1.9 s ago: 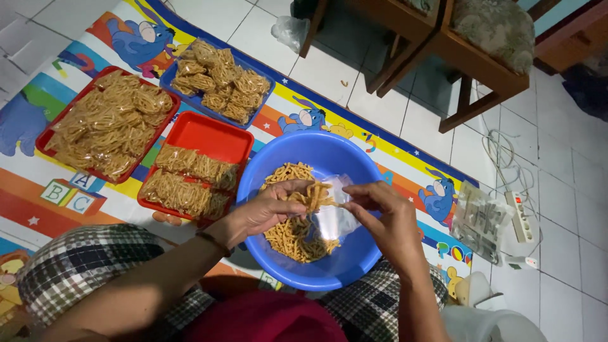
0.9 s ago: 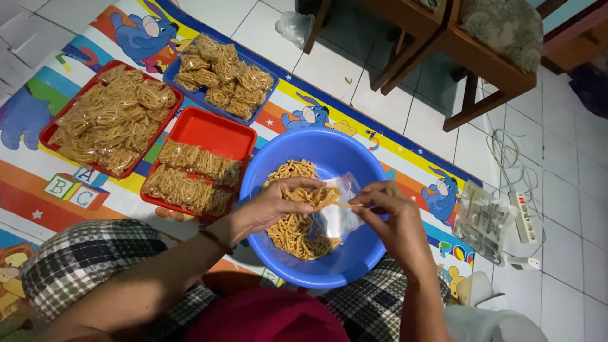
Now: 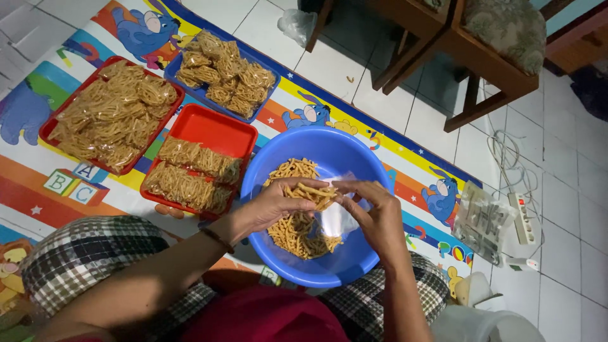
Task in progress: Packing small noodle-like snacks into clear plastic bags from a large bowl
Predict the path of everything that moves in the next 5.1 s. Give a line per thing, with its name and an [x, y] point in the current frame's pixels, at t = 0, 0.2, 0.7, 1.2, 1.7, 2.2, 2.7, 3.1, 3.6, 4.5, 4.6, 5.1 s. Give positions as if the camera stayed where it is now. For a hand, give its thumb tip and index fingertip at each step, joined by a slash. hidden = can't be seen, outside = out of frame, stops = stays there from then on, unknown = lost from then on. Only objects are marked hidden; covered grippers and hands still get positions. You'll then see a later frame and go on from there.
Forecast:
clear plastic bag of snack sticks: [316, 195] [315, 197] [315, 194] [313, 191] [306, 182] [308, 178] [319, 184] [318, 185] [311, 172] [315, 176] [315, 177] [320, 180]
yellow snack stick: hidden hidden hidden hidden hidden hidden [363, 173] [328, 175] hidden hidden hidden hidden
yellow snack stick: hidden hidden hidden hidden hidden hidden hidden hidden hidden [381, 174] [373, 169] [346, 164]
left hand: [313, 204]/[324, 182] [313, 206]/[324, 182] [311, 208]/[321, 183] [312, 194]/[324, 178] [303, 183]/[312, 163] [305, 192]/[313, 163] [313, 198]/[322, 168] [313, 197]/[323, 173] [295, 158]/[313, 148] [309, 190]/[316, 160] [310, 191]/[317, 160] [317, 194]/[322, 166]
right hand: [336, 199]/[336, 191] [338, 199]/[341, 195] [341, 193]/[340, 192] [345, 202]/[347, 196] [335, 216]/[334, 211] [334, 222]/[335, 216] [373, 184]/[380, 181] [341, 184]/[346, 178] [316, 209]/[320, 205] [395, 179]/[398, 173] [388, 174]/[390, 170] [357, 173]/[366, 173]

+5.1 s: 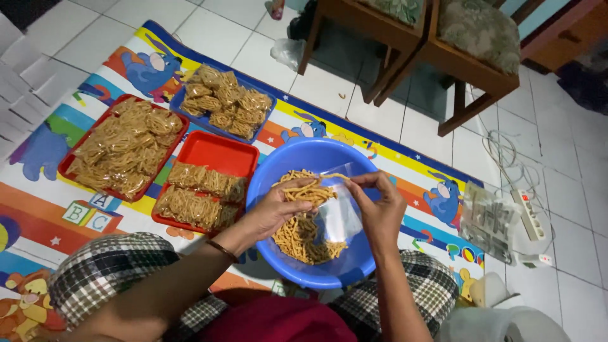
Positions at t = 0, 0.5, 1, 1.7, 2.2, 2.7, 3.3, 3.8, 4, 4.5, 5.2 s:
clear plastic bag of snack sticks: [313, 194] [315, 198] [314, 196] [312, 192] [314, 193] [315, 193] [308, 195] [303, 201] [296, 191] [271, 167] [261, 179]
yellow snack stick: [334, 176] [326, 186] hidden hidden hidden hidden hidden hidden hidden hidden hidden
left hand: [311, 207]/[313, 180] [310, 212]/[315, 186] [313, 213]/[317, 186] [315, 207]/[315, 182] [316, 208]/[315, 183] [314, 207]/[316, 184] [291, 186]/[311, 195] [295, 184]/[311, 187] [286, 176]/[302, 176] [258, 157]/[270, 149] [250, 168]/[260, 163]
right hand: [346, 184]/[353, 183] [332, 192]/[344, 190] [335, 190]/[339, 189] [333, 196]/[333, 193] [331, 191]/[338, 184] [335, 189]/[333, 183] [331, 203]/[325, 200] [326, 211]/[325, 196] [369, 190]/[360, 185] [361, 211]/[360, 193] [341, 225]/[336, 191]

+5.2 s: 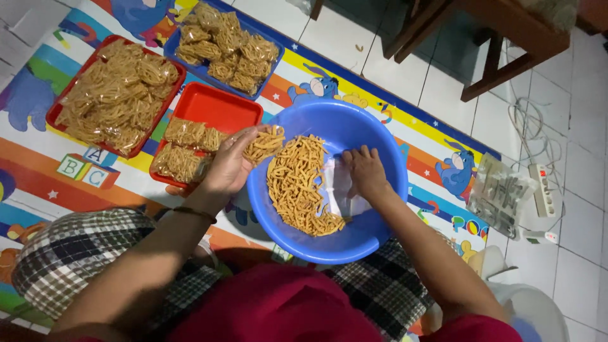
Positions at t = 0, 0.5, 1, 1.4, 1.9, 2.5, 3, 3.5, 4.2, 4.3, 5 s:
clear plastic bag of snack sticks: [266, 143] [269, 142] [269, 141] [269, 151] [272, 141] [275, 141] [274, 139] [273, 137] [288, 142] [290, 143] [304, 140]
stack of empty clear plastic bags: [346, 186] [348, 189] [354, 191] [359, 166] [334, 144] [324, 148] [322, 149] [322, 147] [327, 128] stops
left hand: [254, 130]/[266, 125] [257, 132]/[269, 126] [256, 131]/[268, 127] [257, 139]/[268, 135] [259, 129]/[269, 124] [263, 130]/[269, 127] [263, 127]/[271, 124] [263, 126]/[275, 120] [269, 125]/[289, 122] [274, 130]/[292, 125] [287, 127]/[305, 119]
right hand: [351, 196]/[348, 159] [351, 180]/[349, 166] [355, 176]/[353, 174] [363, 149]/[361, 153] [316, 129]/[321, 127] [312, 135]/[315, 137] [312, 136]/[310, 133] [320, 137]/[305, 125] [357, 156]/[367, 119] [370, 157]/[384, 124] [357, 200]/[353, 197]

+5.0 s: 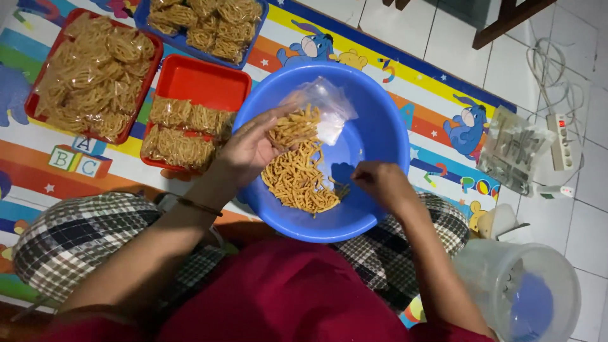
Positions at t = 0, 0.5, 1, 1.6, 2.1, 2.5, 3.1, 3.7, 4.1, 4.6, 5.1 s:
clear plastic bag of snack sticks: [295, 127] [297, 135] [298, 137] [303, 134] [310, 142] [307, 146] [307, 145] [292, 122] [287, 122] [304, 141] [305, 140]
yellow snack stick: hidden hidden hidden [347, 184] [355, 139] [322, 141] hidden hidden hidden hidden hidden
yellow snack stick: hidden hidden hidden hidden hidden hidden hidden hidden [316, 159] [334, 135] hidden
left hand: [275, 114]/[295, 102] [277, 123]/[294, 117] [275, 116]/[301, 113] [300, 152]/[307, 116] [309, 160]/[316, 128] [311, 160]/[319, 131] [308, 158]/[314, 131] [290, 139]/[293, 108] [292, 140]/[290, 106] [307, 159]/[312, 124] [308, 158]/[314, 123]
right hand: [358, 184]/[355, 180] [337, 185]/[341, 181] [338, 210]/[339, 203] [366, 190]/[359, 187] [373, 144]/[372, 140] [342, 143]/[339, 138] [332, 143]/[333, 130] [317, 176]/[315, 166] [328, 166]/[327, 159] [348, 139]/[345, 129] [327, 136]/[337, 129]

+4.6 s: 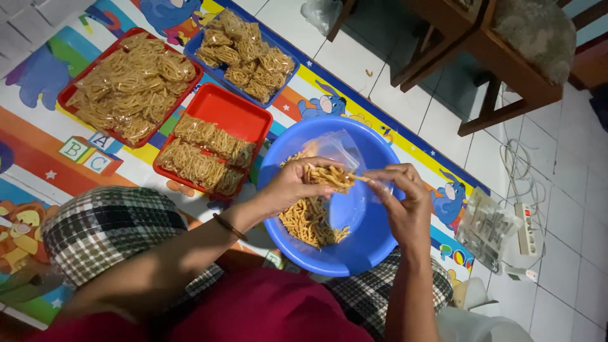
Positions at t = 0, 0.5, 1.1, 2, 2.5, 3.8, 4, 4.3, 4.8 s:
clear plastic bag of snack sticks: [330, 178] [333, 177] [314, 160] [323, 170] [325, 169] [316, 162] [316, 163] [320, 168] [325, 175]
yellow snack stick: hidden hidden hidden [392, 180] [384, 168] hidden hidden hidden hidden
yellow snack stick: hidden hidden hidden hidden hidden hidden hidden [382, 182] [349, 164]
left hand: [331, 193]/[339, 164] [332, 193]/[341, 163] [320, 171]/[326, 147] [325, 180]/[333, 157] [326, 180]/[333, 157] [321, 167]/[324, 145] [321, 169]/[324, 149] [325, 174]/[330, 153] [328, 184]/[333, 162]
right hand: [370, 183]/[368, 174] [355, 177]/[363, 173] [336, 190]/[335, 183] [403, 188]/[413, 184] [402, 180]/[411, 176] [316, 201]/[313, 194] [314, 200]/[316, 195] [393, 189]/[398, 187] [361, 175]/[372, 178]

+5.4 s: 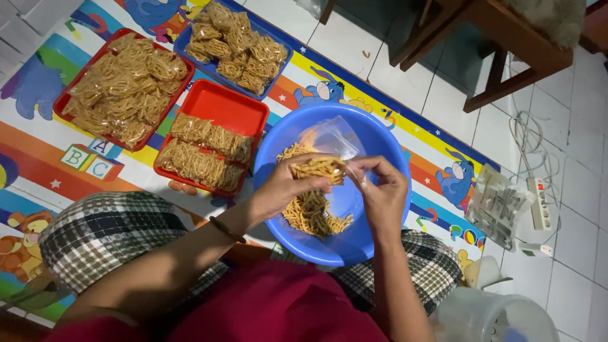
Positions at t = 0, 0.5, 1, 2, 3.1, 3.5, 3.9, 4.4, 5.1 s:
clear plastic bag of snack sticks: [320, 170] [313, 161] [308, 155] [326, 174] [317, 168] [310, 158] [312, 156] [321, 165] [323, 173]
left hand: [325, 182]/[330, 157] [317, 167]/[325, 146] [312, 156]/[315, 140] [320, 196]/[328, 163] [323, 179]/[332, 153] [316, 166]/[315, 147] [319, 175]/[318, 142] [325, 186]/[327, 153] [326, 192]/[330, 162]
right hand: [344, 169]/[351, 170] [366, 161]/[362, 154] [312, 197]/[310, 194] [353, 178]/[365, 176] [349, 175]/[358, 173] [332, 185]/[336, 181] [331, 191]/[333, 181] [381, 165]/[386, 156] [347, 168]/[355, 160]

